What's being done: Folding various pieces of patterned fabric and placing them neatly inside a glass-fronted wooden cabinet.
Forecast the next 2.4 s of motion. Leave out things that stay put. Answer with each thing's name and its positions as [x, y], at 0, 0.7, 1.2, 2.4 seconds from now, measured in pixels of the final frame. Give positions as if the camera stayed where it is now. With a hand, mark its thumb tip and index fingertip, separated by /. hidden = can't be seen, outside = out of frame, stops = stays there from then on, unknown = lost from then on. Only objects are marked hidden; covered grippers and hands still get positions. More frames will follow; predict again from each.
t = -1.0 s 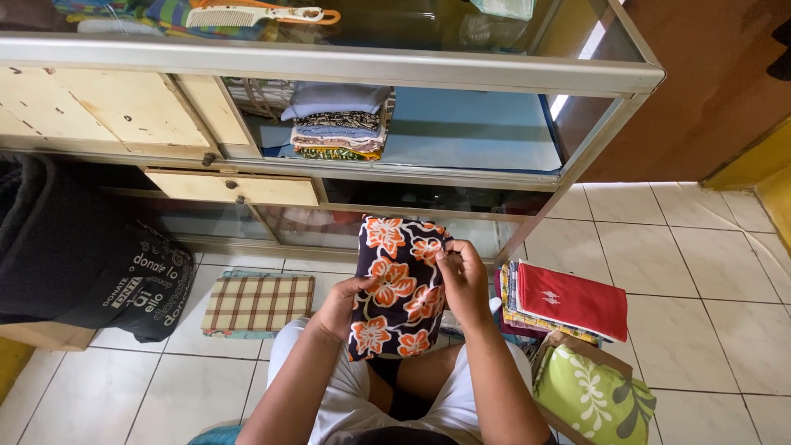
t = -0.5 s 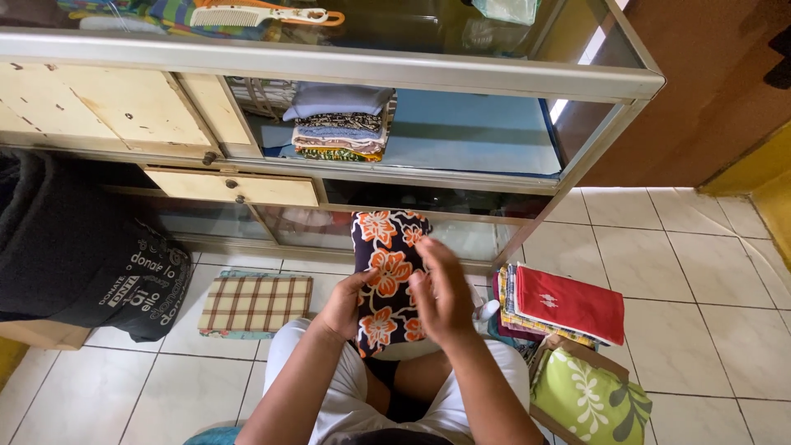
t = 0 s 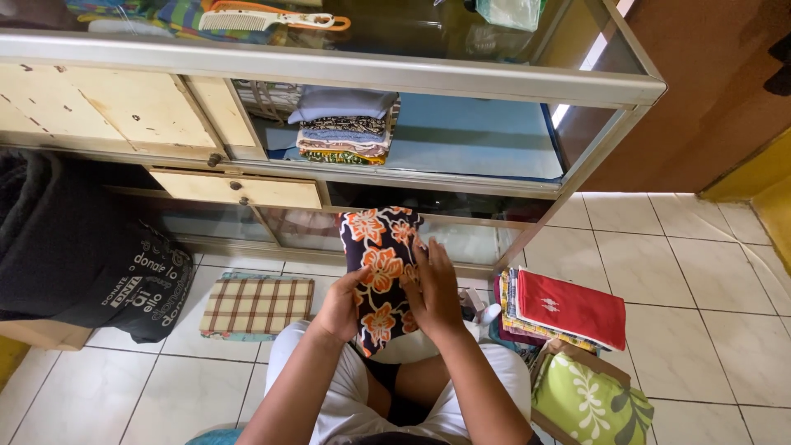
dark fabric with orange flowers: [382, 277] [405, 269] [415, 281] [380, 295]
left hand: [371, 264]/[394, 269] [375, 261]/[402, 241] [393, 264]/[361, 249] [352, 275]/[364, 272]
right hand: [404, 275]/[415, 241] [391, 287]/[405, 224] [437, 285]/[434, 252] [409, 292]/[414, 265]

